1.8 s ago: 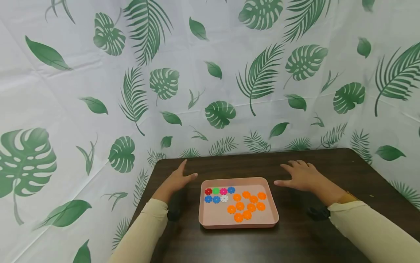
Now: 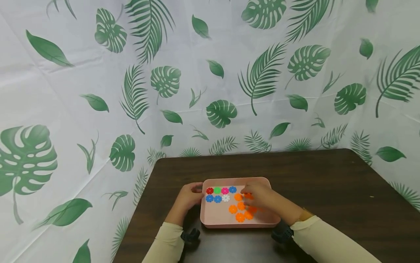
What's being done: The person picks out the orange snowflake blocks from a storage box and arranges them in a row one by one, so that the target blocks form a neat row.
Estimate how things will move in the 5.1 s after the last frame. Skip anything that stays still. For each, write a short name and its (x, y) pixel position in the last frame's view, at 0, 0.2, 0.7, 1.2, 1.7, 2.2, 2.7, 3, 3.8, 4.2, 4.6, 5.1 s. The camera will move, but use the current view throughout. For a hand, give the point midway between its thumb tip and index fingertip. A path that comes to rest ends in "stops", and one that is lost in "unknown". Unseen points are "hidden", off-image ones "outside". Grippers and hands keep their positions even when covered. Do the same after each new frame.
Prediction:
orange snowflake block: (238, 197) (238, 197) (238, 197) (238, 197) (238, 197) (240, 195) (243, 194) (244, 194) (269, 178) (285, 183) (287, 187) (286, 189)
right hand: (244, 199) (242, 198) (239, 199) (239, 199) (241, 200) (241, 197) (244, 196) (245, 195) (271, 177) (288, 182) (291, 187) (292, 187)

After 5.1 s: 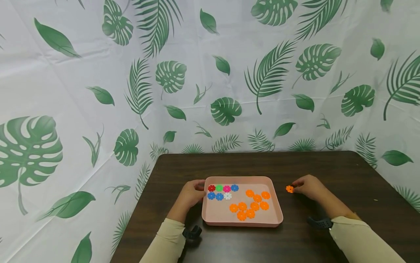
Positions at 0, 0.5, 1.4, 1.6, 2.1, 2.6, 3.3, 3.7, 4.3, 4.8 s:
orange snowflake block: (249, 193) (249, 193) (249, 192) (248, 192) (247, 192) (247, 191) (255, 182) (284, 177) (301, 186) (299, 187)
right hand: (296, 188) (280, 178) (249, 194) (250, 195) (249, 197) (248, 197) (256, 186) (283, 181) (302, 187) (300, 187)

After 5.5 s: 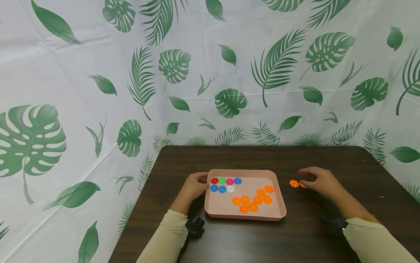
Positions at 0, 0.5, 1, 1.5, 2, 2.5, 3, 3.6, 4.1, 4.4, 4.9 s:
orange snowflake block: (245, 199) (245, 199) (245, 199) (245, 199) (245, 198) (246, 192) (254, 180) (286, 173) (313, 183) stops
right hand: (301, 177) (265, 178) (243, 192) (245, 201) (246, 202) (246, 197) (255, 184) (287, 175) (313, 183) stops

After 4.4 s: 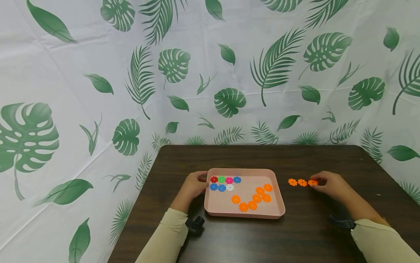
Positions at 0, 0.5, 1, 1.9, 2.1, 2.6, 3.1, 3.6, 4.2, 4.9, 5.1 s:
orange snowflake block: (236, 199) (236, 199) (236, 199) (236, 199) (236, 199) (235, 199) (235, 197) (239, 192) (257, 178) (280, 171) (289, 171)
right hand: (313, 183) (313, 184) (308, 179) (248, 187) (240, 194) (237, 201) (237, 200) (240, 195) (258, 181) (282, 174) (291, 173)

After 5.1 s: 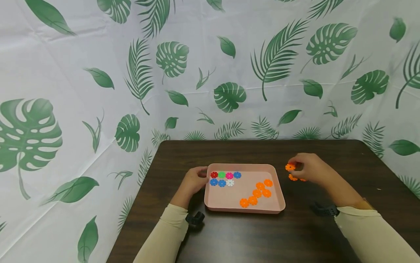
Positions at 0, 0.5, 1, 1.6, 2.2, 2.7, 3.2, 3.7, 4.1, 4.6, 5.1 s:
orange snowflake block: (290, 167) (305, 167) (316, 170) (321, 178) stops
orange snowflake block: (244, 203) (244, 203) (244, 203) (244, 203) (244, 203) (244, 203) (244, 203) (244, 203) (244, 201) (243, 197) (245, 191)
right hand: (291, 169) (305, 169) (316, 172) (323, 179) (325, 179) (308, 169) (260, 184) (245, 200) (245, 204) (244, 201) (248, 192)

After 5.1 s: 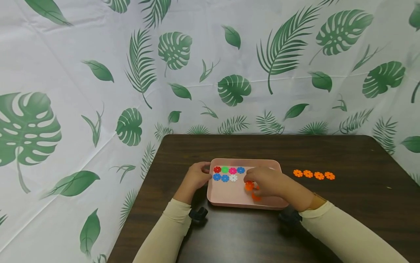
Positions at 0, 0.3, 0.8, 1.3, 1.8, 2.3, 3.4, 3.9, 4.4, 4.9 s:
orange snowflake block: (249, 187) (252, 183) (263, 173) (283, 168) (304, 166) (323, 165) (341, 174) (341, 176) (341, 176) hidden
right hand: (251, 188) (253, 186) (265, 176) (284, 170) (305, 168) (324, 167) (345, 176) (344, 177) (345, 176) (307, 163)

